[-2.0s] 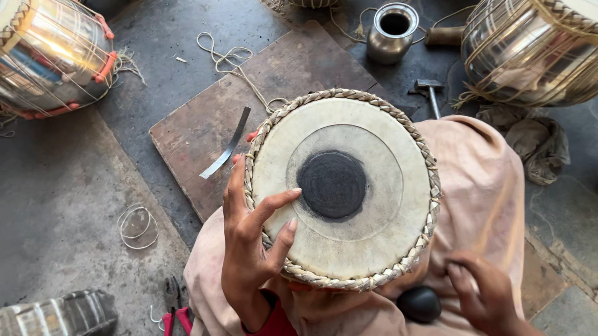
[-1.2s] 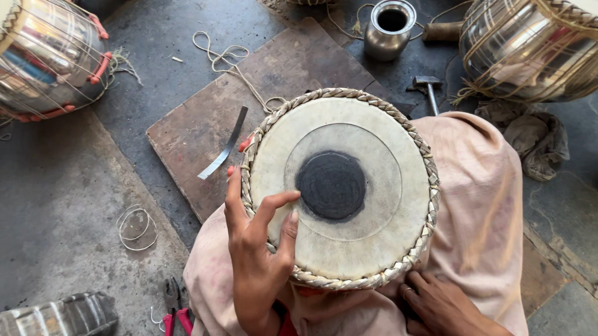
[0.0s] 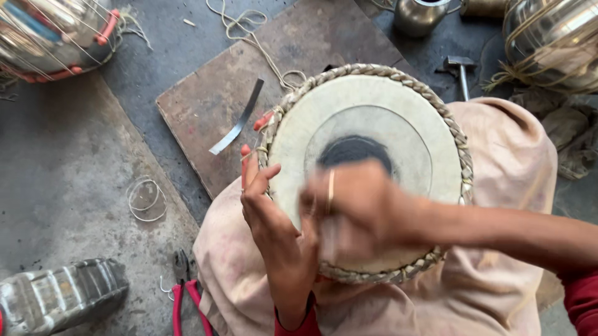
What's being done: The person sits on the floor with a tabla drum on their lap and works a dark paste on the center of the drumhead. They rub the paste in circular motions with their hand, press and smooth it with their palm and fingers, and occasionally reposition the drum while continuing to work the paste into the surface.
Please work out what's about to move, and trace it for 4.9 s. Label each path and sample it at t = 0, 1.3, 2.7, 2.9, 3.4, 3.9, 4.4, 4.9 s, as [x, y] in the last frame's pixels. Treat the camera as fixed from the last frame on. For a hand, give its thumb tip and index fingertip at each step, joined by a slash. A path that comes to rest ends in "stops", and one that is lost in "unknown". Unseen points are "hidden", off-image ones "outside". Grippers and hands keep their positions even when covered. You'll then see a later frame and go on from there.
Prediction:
tabla drum with braided rim and black center: [364, 173] [348, 173] [344, 168] [347, 166] [349, 165] [345, 166] [350, 157] [345, 156]
smooth black polishing stone: hidden hidden hidden hidden hidden hidden [380, 79] [407, 134]
left hand: [307, 189]/[273, 164] [278, 182]/[258, 170] [264, 185]/[255, 175] [263, 183]/[258, 174] [255, 191]/[260, 170] [259, 188]/[260, 175] [259, 184]/[257, 171] [271, 178]/[251, 163]
right hand: [311, 196]/[298, 173] [297, 232]/[297, 214] [296, 238]/[283, 191] [309, 248]/[285, 189] [260, 177]/[252, 118] [281, 201]/[284, 179] [398, 14]/[374, 62] [431, 111]/[404, 105]

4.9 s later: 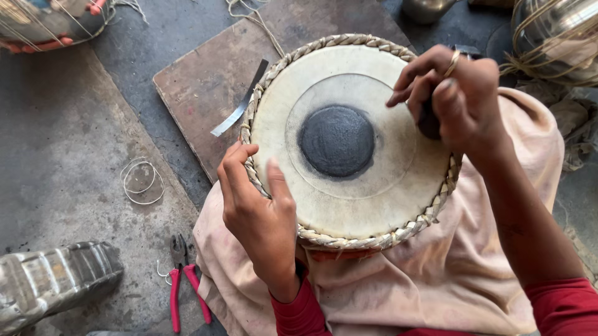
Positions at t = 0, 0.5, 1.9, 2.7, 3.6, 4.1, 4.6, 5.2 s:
tabla drum with braided rim and black center: [351, 142] [345, 153] [343, 160] [349, 155] [356, 150] [352, 151] [348, 162] [335, 150]
smooth black polishing stone: [430, 114] [317, 167] hidden hidden [344, 19] [317, 205] hidden hidden
left hand: [275, 163]/[255, 146] [300, 172]/[267, 142] [285, 172]/[257, 156] [285, 168]/[263, 168] [299, 178]/[276, 169] [332, 183]/[309, 179] [341, 108]/[331, 106] [329, 75]/[333, 63]
right hand: [441, 98]/[411, 92] [315, 178]/[314, 153] [306, 176]/[308, 152] [295, 109]/[300, 100] [324, 22]/[341, 40] [474, 46]/[447, 34] [413, 71]/[389, 56] [398, 59]/[379, 43]

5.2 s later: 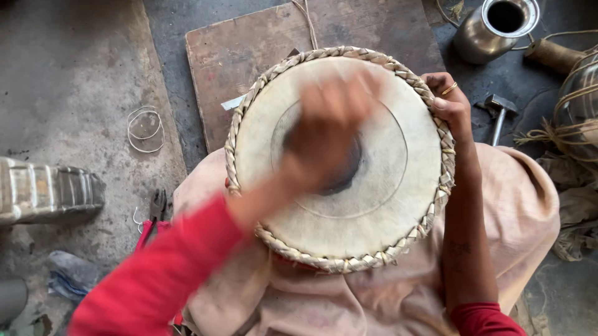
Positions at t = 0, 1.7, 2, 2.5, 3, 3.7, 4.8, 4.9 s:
tabla drum with braided rim and black center: [340, 160] [338, 150] [335, 149] [341, 152] [339, 153] [349, 170] stops
left hand: [352, 86]/[358, 76] [352, 79]/[358, 86] [333, 52]/[337, 70] [314, 43]/[308, 65] [320, 93]/[322, 99] [287, 80]/[288, 73] [363, 155]/[369, 153] [358, 139]/[362, 146]
right hand: [431, 91]/[418, 68] [435, 83]/[417, 66] [437, 83]/[418, 65] [443, 90]/[426, 74] [443, 90]/[423, 74] [442, 112]/[422, 92] [450, 205]/[444, 181] [448, 206]/[442, 182]

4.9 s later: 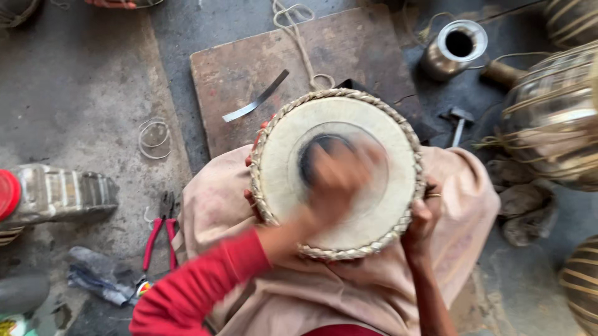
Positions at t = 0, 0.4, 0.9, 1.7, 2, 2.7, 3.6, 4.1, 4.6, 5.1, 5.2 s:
tabla drum with braided rim and black center: [337, 174] [333, 178] [332, 173] [337, 169] [337, 168] [340, 169] [337, 168] [336, 162] stops
smooth black polishing stone: hidden hidden hidden hidden hidden hidden hidden [347, 214] [393, 194] [388, 196] [398, 212]
left hand: [341, 145]/[344, 150] [345, 160]/[342, 153] [293, 131]/[294, 115] [296, 112]/[297, 97] [301, 104]/[304, 87] [370, 175]/[387, 163] [351, 178]/[348, 165] [327, 221]/[318, 208] [348, 226]/[359, 199] [312, 133]/[289, 97] [306, 131]/[283, 101]
right hand: [418, 201]/[414, 181] [411, 201]/[410, 181] [408, 196]/[408, 181] [414, 199]/[415, 187] [416, 201]/[416, 185] [414, 202]/[416, 188] [415, 196]/[416, 178] [349, 220]/[362, 189] [370, 191]/[397, 176] [373, 193]/[397, 181] [377, 200]/[406, 194]

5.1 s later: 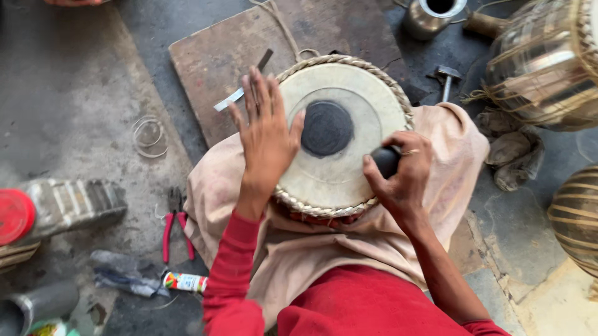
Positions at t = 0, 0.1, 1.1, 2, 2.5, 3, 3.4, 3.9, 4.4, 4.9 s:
smooth black polishing stone: [385, 161] [396, 175] [374, 164] [352, 172] hidden hidden hidden hidden hidden hidden
left hand: [304, 110]/[277, 77] [297, 109]/[271, 81] [339, 147]/[333, 109] [322, 187]/[291, 160] [320, 192]/[298, 163] [316, 197]/[303, 166] [318, 198]/[306, 168] [313, 206]/[311, 177] [313, 213]/[305, 186] [322, 205]/[307, 178]
right hand: [370, 160]/[392, 146] [374, 167]/[401, 157] [358, 158]/[369, 153] [338, 161]/[352, 142] [313, 149]/[313, 144] [324, 130]/[327, 123] [320, 120]/[322, 110] [323, 120]/[326, 106] [319, 170]/[319, 154] [324, 172]/[327, 163]

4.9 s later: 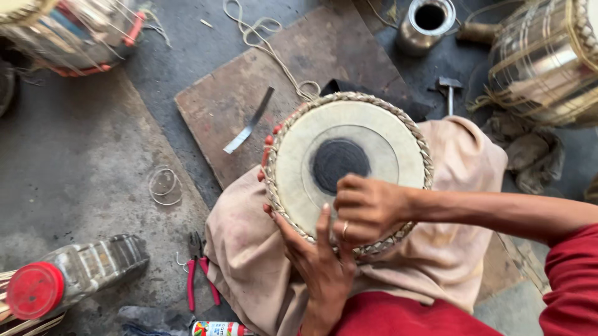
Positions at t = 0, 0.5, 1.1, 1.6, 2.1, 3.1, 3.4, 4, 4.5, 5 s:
left hand: [341, 232]/[322, 206] [353, 226]/[320, 195] [353, 227]/[317, 197] [361, 226]/[317, 196] [357, 218]/[312, 189] [355, 220]/[310, 192] [356, 219]/[311, 190] [370, 229]/[308, 194] stops
right hand: [339, 199]/[341, 190] [332, 150]/[339, 145] [338, 195]/[336, 184] [334, 179]/[336, 171] [321, 140]/[332, 139] [326, 196]/[316, 183] [322, 138]/[321, 126] [319, 189]/[317, 175] [326, 164]/[325, 147] [322, 112]/[340, 110]

